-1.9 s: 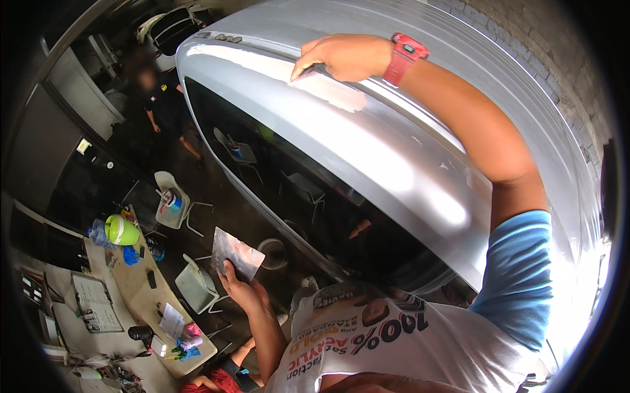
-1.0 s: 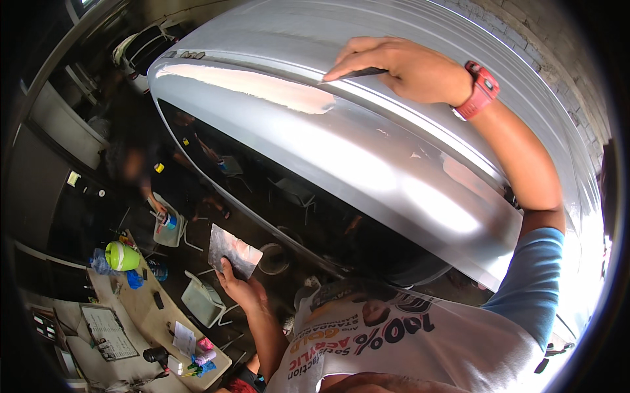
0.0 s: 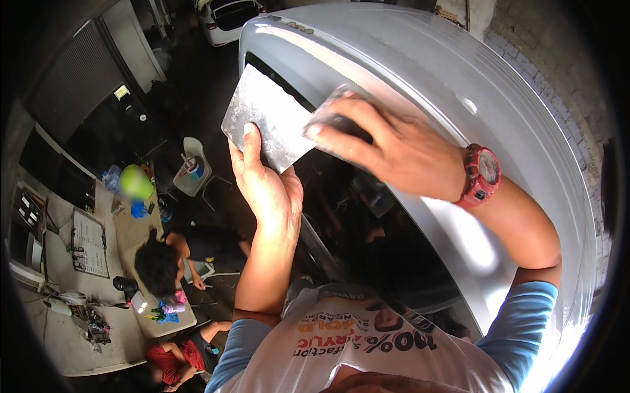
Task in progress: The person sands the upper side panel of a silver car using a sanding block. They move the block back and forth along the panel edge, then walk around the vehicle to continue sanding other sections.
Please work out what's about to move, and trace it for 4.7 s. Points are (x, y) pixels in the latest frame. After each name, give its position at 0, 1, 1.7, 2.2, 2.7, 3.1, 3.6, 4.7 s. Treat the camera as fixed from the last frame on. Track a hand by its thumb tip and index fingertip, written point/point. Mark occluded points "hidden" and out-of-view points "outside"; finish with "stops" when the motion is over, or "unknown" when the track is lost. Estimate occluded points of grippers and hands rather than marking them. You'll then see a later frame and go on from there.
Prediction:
metal putty spreader: (268, 118) (218, 106) (311, 139) (311, 145) (314, 146) (314, 147) (312, 146) (301, 131)
metal putty spreader: (341, 120) (308, 68) (298, 22) (287, 28) (277, 24) (284, 28) (311, 45) (295, 24)
left hand: (247, 127)/(244, 110) (205, 118)/(197, 109) (294, 142)/(296, 132) (295, 146)/(298, 139) (297, 147)/(300, 140) (297, 148)/(301, 141) (295, 147)/(299, 139) (282, 133)/(283, 126)
right hand: (365, 146)/(320, 138) (330, 91)/(283, 87) (318, 22)/(289, 26) (304, 26)/(280, 33) (291, 21)/(270, 27) (298, 26)/(275, 32) (330, 43)/(300, 48) (320, 24)/(286, 26)

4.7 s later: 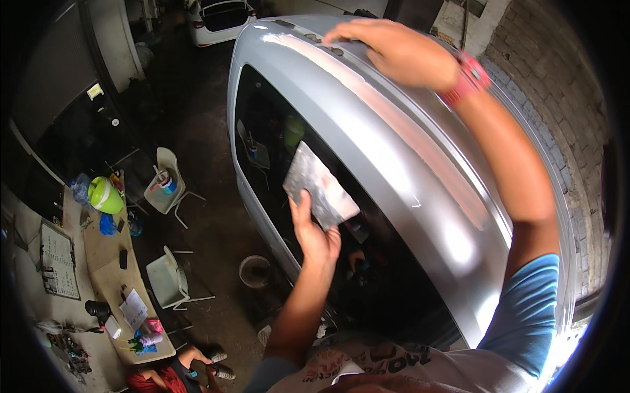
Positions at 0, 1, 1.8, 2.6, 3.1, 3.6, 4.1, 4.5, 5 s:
metal putty spreader: (320, 187) (328, 197) (317, 195) (334, 193) (360, 198) (398, 184) (302, 212) (310, 231) (317, 230)
metal putty spreader: (340, 41) (318, 47) (407, 114) (462, 187) (493, 214) (509, 184) (452, 134) (417, 117) (474, 206)
left hand: (298, 190)/(294, 175) (309, 199)/(312, 183) (301, 200)/(303, 185) (314, 198)/(316, 178) (339, 202)/(330, 178) (384, 194)/(366, 164) (285, 221)/(275, 198) (294, 238)/(283, 218) (302, 237)/(290, 214)
right hand: (374, 50)/(325, 42) (339, 47)/(303, 54) (434, 124)/(388, 112) (482, 197)/(447, 181) (503, 224)/(475, 210) (500, 220)/(478, 204) (474, 151)/(436, 136) (442, 129)/(399, 122) (491, 215)/(459, 206)

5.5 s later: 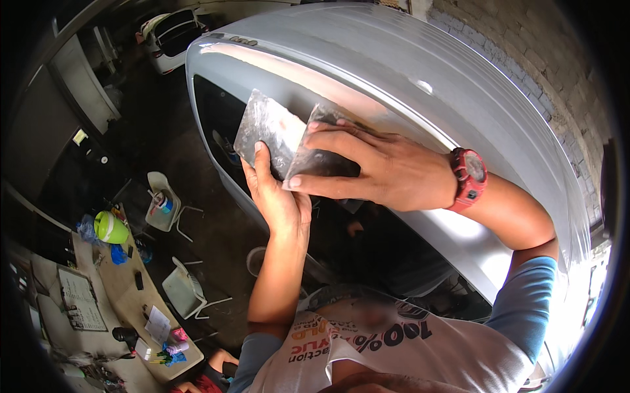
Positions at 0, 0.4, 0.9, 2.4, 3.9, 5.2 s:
metal putty spreader: (270, 133) (255, 135) (223, 134) (289, 160) (279, 157) (257, 155)
metal putty spreader: (325, 155) (338, 93) (296, 102) (230, 29) (292, 65) (394, 119)
left hand: (257, 146)/(256, 129) (241, 149)/(229, 135) (206, 144)/(203, 130) (275, 162)/(276, 150) (264, 159)/(266, 149) (243, 160)/(247, 149)
right hand: (359, 169)/(306, 176) (356, 137)/(303, 142) (327, 128)/(271, 128) (244, 27)/(222, 37) (318, 62)/(273, 70) (417, 136)/(373, 129)

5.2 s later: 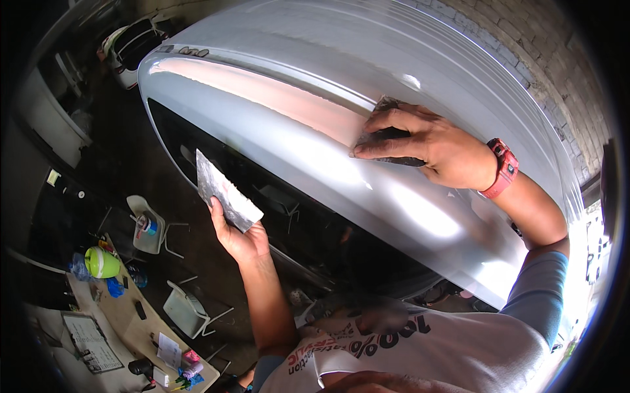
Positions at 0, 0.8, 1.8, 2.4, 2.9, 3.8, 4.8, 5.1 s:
metal putty spreader: (226, 192) (227, 180) (205, 283) (203, 289) (250, 262) (252, 293) (259, 245) (261, 239)
metal putty spreader: (390, 138) (471, 141) (240, 78) (246, 138) (258, 208) (306, 339) (466, 186) (420, 158)
left hand: (210, 202)/(213, 185) (202, 195)/(195, 165) (194, 294)/(192, 284) (194, 300)/(190, 290) (232, 257)/(234, 228) (246, 310)/(238, 287) (238, 249)/(237, 227) (240, 242)/(239, 221)
right hand: (419, 155)/(366, 156) (460, 145)/(439, 103) (261, 70)/(230, 80) (166, 25)/(148, 20) (257, 198)/(244, 172) (318, 347)/(291, 350) (482, 208)/(454, 164) (448, 180)/(426, 150)

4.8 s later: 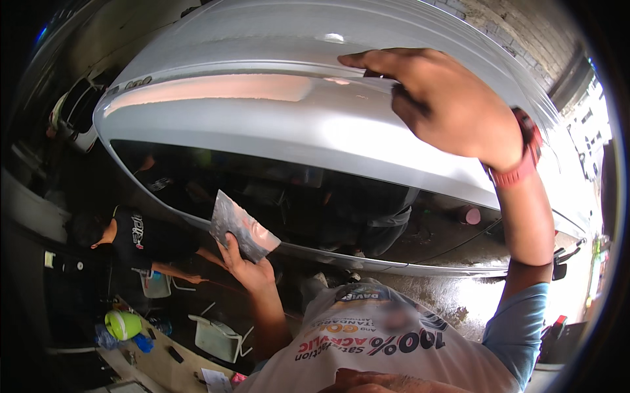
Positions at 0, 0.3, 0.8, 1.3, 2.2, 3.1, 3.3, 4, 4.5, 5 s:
metal putty spreader: (243, 227) (244, 222) (235, 216) (233, 214) hidden (227, 220) (225, 221) (231, 215) (235, 217) (212, 230)
metal putty spreader: (379, 77) (342, 83) (340, 92) (333, 90) (362, 94) (360, 66) (369, 72) (384, 64) (275, 44) (254, 200)
left hand: (225, 236)/(219, 220) (226, 231)/(219, 214) (218, 225)/(210, 211) (216, 222)/(208, 209) unknown
right hand: (405, 89)/(358, 64) (373, 89)/(346, 76) (373, 103)/(348, 91) (363, 101)/(341, 89) (394, 107)/(364, 90) (379, 63)/(349, 67) (387, 69)/(356, 74) (398, 73)/(359, 62) (287, 58)/(268, 31) (274, 209)/(255, 195)

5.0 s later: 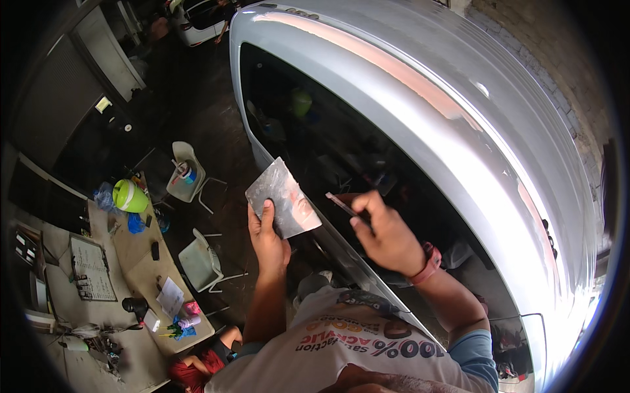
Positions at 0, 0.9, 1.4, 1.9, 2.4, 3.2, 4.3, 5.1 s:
metal putty spreader: (282, 198) (235, 213) (275, 262) (271, 277) (272, 284) (278, 280) (274, 279) (271, 274)
metal putty spreader: (345, 206) (326, 73) (287, 30) (269, 13) (277, 6) hidden outside (287, 8)
left hand: (266, 202)/(263, 187) (221, 220)/(220, 213) (265, 265)/(262, 266) (262, 279)/(260, 282) (263, 287)/(262, 288) (269, 282)/(266, 284) (265, 281)/(265, 285) (260, 275)/(260, 278)
right hand: (356, 225)/(350, 205) (333, 66)/(329, 57) (280, 7)/(267, 2) (278, 11)/(268, 12) (287, 3)/(271, 9) outside/(261, 7) outside/(269, 2) (300, 0)/(275, 15)

